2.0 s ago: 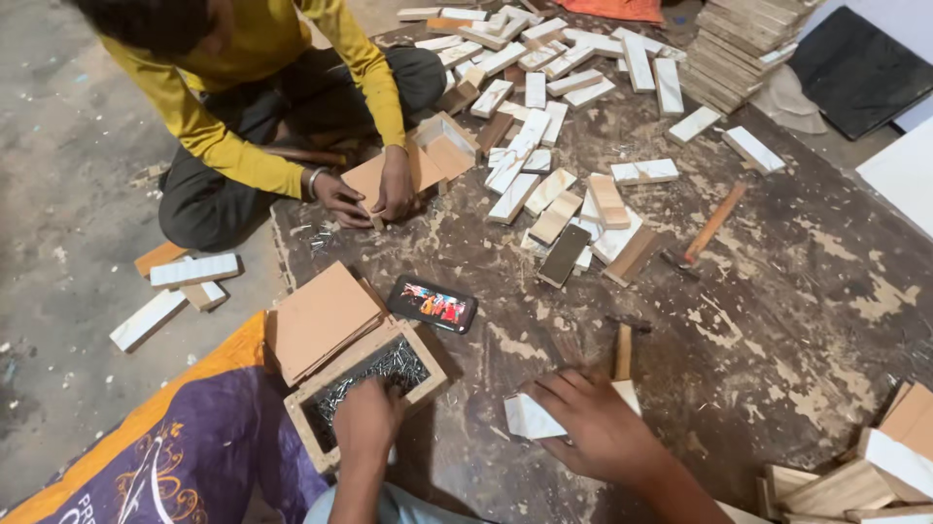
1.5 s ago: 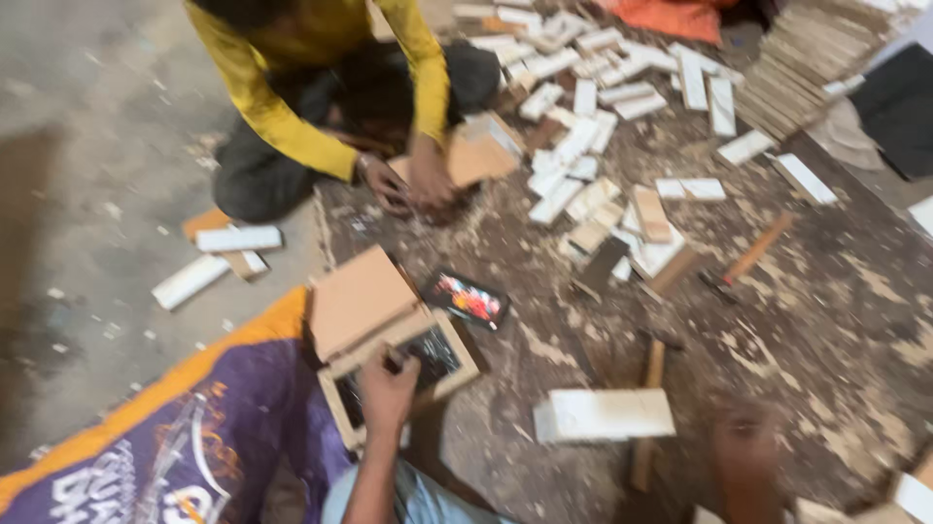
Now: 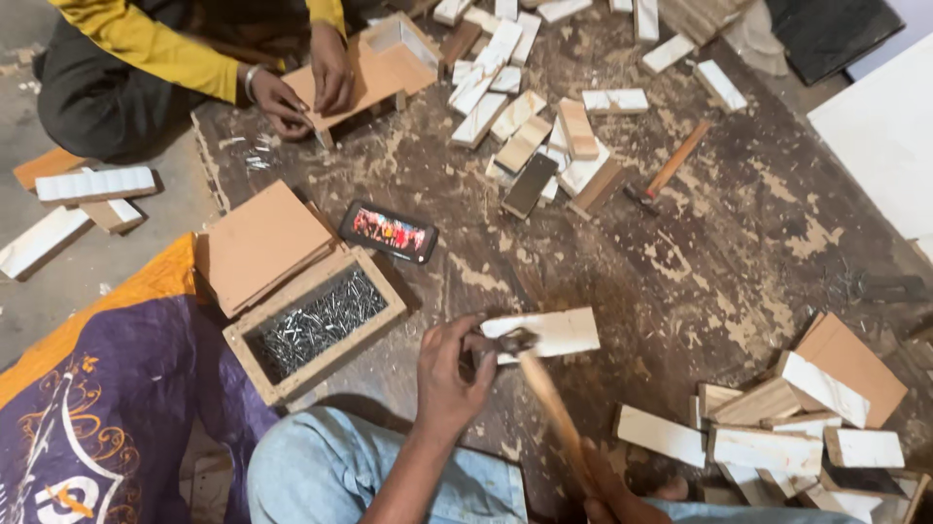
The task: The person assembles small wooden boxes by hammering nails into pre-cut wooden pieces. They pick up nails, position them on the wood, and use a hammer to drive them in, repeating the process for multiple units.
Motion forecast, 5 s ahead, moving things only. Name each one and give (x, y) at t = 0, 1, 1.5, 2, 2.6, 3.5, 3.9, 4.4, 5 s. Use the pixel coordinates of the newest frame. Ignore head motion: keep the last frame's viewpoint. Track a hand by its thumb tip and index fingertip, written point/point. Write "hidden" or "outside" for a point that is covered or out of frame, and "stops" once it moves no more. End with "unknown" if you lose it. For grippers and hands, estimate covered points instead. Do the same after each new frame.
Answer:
hammer with light wooden handle: (547, 393) (496, 274) (489, 280) (482, 279) (477, 281) (477, 286) (475, 289) (589, 387) (570, 390)
left hand: (491, 353)/(477, 316) (491, 358)/(464, 304) (488, 348)/(460, 305) (457, 361)/(455, 309) (478, 362)/(458, 316) (480, 361)/(475, 303) (482, 363)/(473, 308) stops
right hand: (586, 452)/(609, 422) (507, 358)/(517, 305) (502, 361)/(507, 309) (493, 364)/(497, 312) (500, 363)/(504, 309) (501, 354)/(497, 315) (505, 360)/(503, 315) (582, 433)/(601, 395) (543, 411)/(558, 361)

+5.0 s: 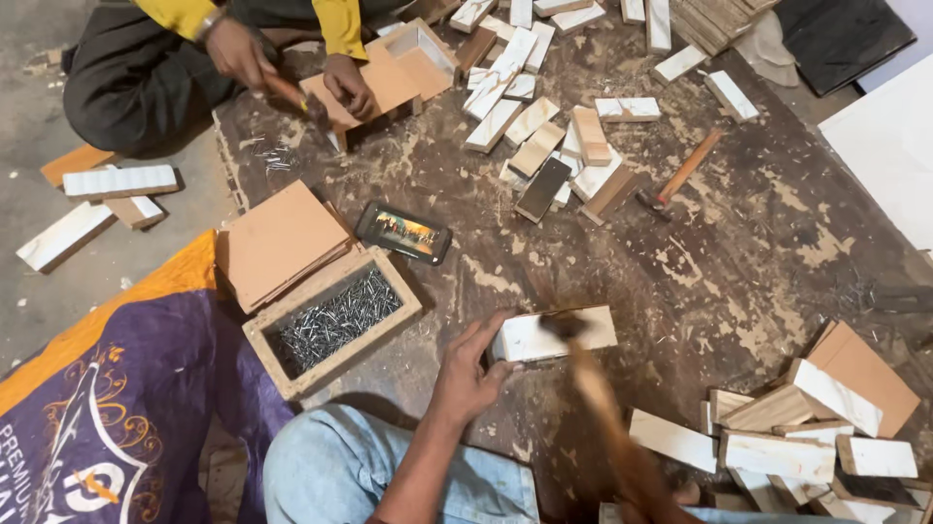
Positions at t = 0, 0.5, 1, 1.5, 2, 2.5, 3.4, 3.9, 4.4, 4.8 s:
hammer with light wooden handle: (595, 390) (561, 402) (682, 327) (656, 314) (618, 342) (593, 386) (597, 387) (601, 393) (628, 383) (612, 383)
partly assembled wooden box: (553, 335) (556, 333) (561, 328) (527, 290) (510, 310) stops
left hand: (510, 365)/(507, 309) (509, 365)/(510, 310) (521, 363)/(502, 306) (546, 345)/(552, 311) (370, 319)/(347, 319) (359, 316)/(352, 312) (380, 298)/(369, 297) (364, 288)/(355, 290) (538, 351)/(554, 343) (538, 355)/(552, 346)
right hand: (569, 410)/(584, 361) (589, 446)/(604, 399) (683, 405)/(706, 377) (662, 364)/(664, 350) (619, 385)/(626, 364) (595, 441)/(595, 430) (590, 444)/(588, 424) (593, 441)/(587, 433) (597, 445)/(602, 429) (604, 442)/(600, 448)

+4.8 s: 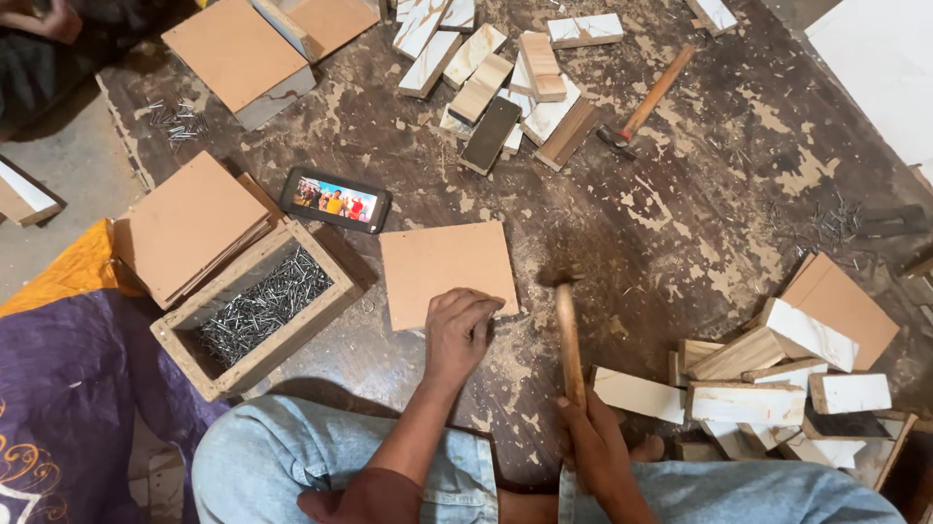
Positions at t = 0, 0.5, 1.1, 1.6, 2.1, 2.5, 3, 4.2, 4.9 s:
hammer with light wooden handle: (569, 338) (544, 357) (549, 354) (529, 359) (569, 339) (540, 343) (539, 341) (509, 347) (486, 343)
left hand: (484, 316)/(497, 305) (489, 313)/(492, 279) (485, 320)/(483, 281) (456, 327)/(458, 308) (338, 292)/(309, 274) (245, 306)/(232, 309) (252, 301)/(264, 278) (430, 303)/(437, 301) (436, 302)/(427, 273)
right hand: (561, 401)/(558, 407) (557, 417)/(564, 406) (553, 422)/(554, 412) (536, 420)/(540, 415) (567, 399)/(556, 412) (539, 403)/(532, 411) (532, 402)/(528, 405) (509, 411)/(507, 406) (498, 406)/(504, 404)

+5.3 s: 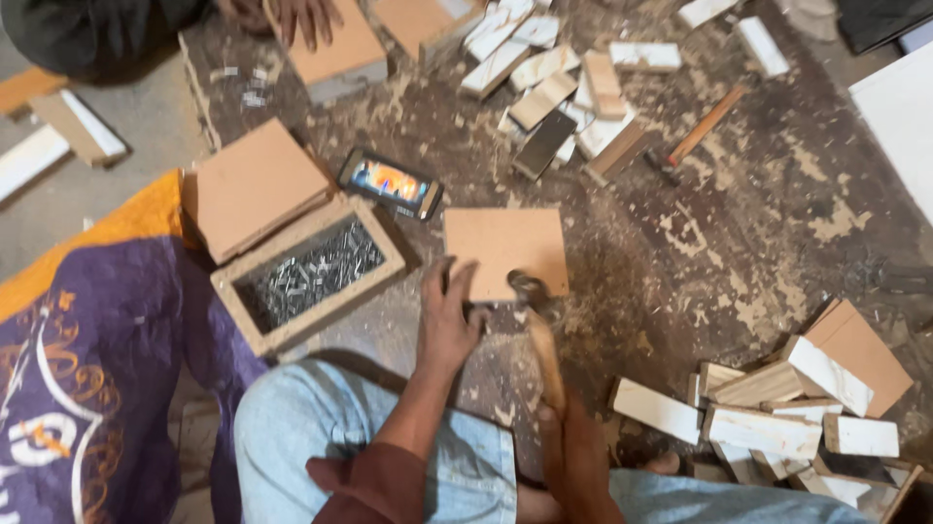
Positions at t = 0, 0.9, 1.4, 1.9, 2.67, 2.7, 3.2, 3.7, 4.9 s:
hammer with light wooden handle: (544, 345) (610, 248) (590, 270) stops
partly assembled wooden box: (504, 255) (514, 250) (698, 440) outside outside outside outside hidden hidden
black-faced wooden piece: (544, 144) (544, 144) (544, 144) (544, 144) (544, 144) (544, 144) (544, 144) (544, 144) (517, 92)
light wood-grain piece: (541, 102) (541, 102) (541, 102) (541, 102) (541, 102) (541, 102) (541, 102) (541, 102) (500, 89)
left hand: (479, 310)/(470, 265) (461, 274)/(431, 251) (570, 390)/(576, 343) outside outside outside outside (426, 299)/(429, 282) (415, 259)/(417, 246)
right hand: (542, 408)/(549, 393) (592, 283)/(607, 261) outside/(801, 502) outside outside outside unknown

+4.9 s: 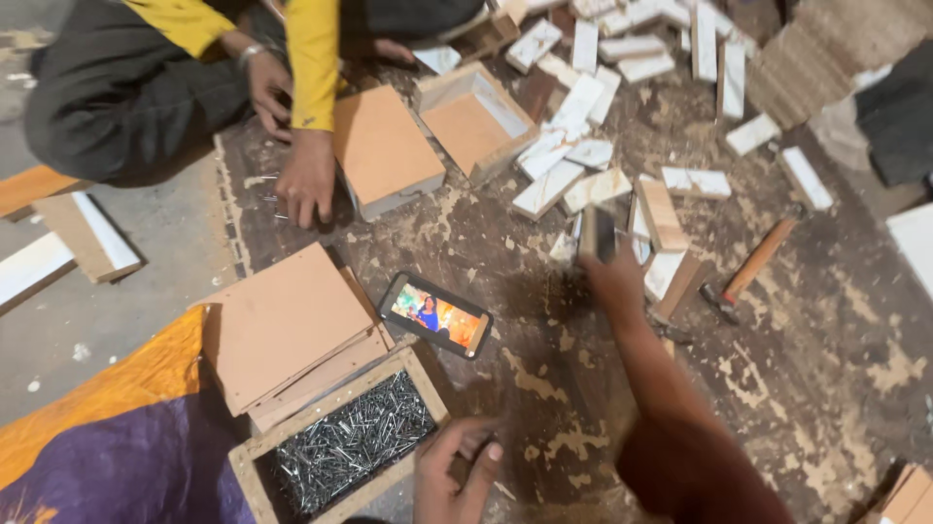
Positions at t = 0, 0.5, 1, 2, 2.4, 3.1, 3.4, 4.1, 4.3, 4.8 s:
black-faced wooden piece: (599, 233) (622, 492) (599, 425) (579, 364) (579, 364) (579, 364) (579, 364) hidden hidden hidden
light wood-grain piece: (586, 233) (561, 521) (514, 472) (536, 523) (582, 466) (608, 483) (608, 483) hidden hidden hidden
thin tan rectangular board: (286, 326) (286, 326) (286, 326) (286, 326) (286, 326) (281, 318) (338, 308) (580, 395) (565, 399) (575, 404)
left hand: (496, 446)/(494, 424) (556, 511)/(532, 444) (522, 464)/(505, 413) (527, 469)/(535, 477) (378, 392)/(347, 343) (280, 371)/(253, 368) (332, 377)/(310, 379) (554, 486)/(552, 458) (546, 486)/(540, 453) (545, 484)/(546, 462)
right hand: (578, 246)/(613, 222) (653, 509)/(608, 487) (618, 426)/(610, 397) (587, 503)/(567, 465) (600, 483)/(612, 445) (661, 463)/(672, 423) (678, 462)/(676, 422) (628, 442)/(627, 400) (609, 451)/(612, 401) (634, 487)/(636, 460)

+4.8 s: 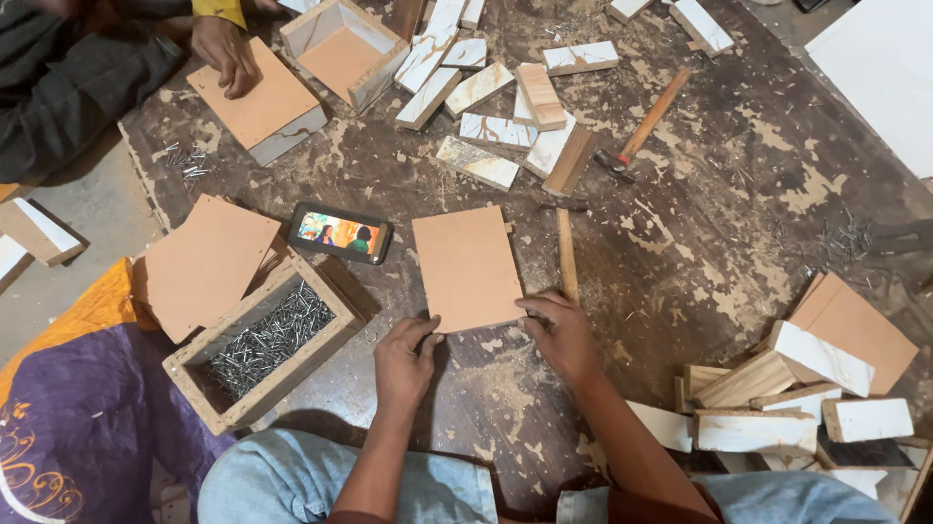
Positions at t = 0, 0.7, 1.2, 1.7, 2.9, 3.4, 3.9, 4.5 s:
left hand: (439, 334)/(437, 316) (434, 333)/(442, 317) (298, 300)/(284, 298) (291, 301)/(288, 302) (311, 300)/(311, 280) (468, 328)/(470, 312) (512, 317)/(517, 310) (512, 323)/(519, 313)
right hand: (521, 322)/(519, 300) (528, 326)/(516, 309) (528, 322)/(511, 303) (523, 318)/(510, 302) (519, 317)/(505, 297) (522, 314)/(512, 302) (527, 320)/(520, 308) (548, 303)/(562, 278)

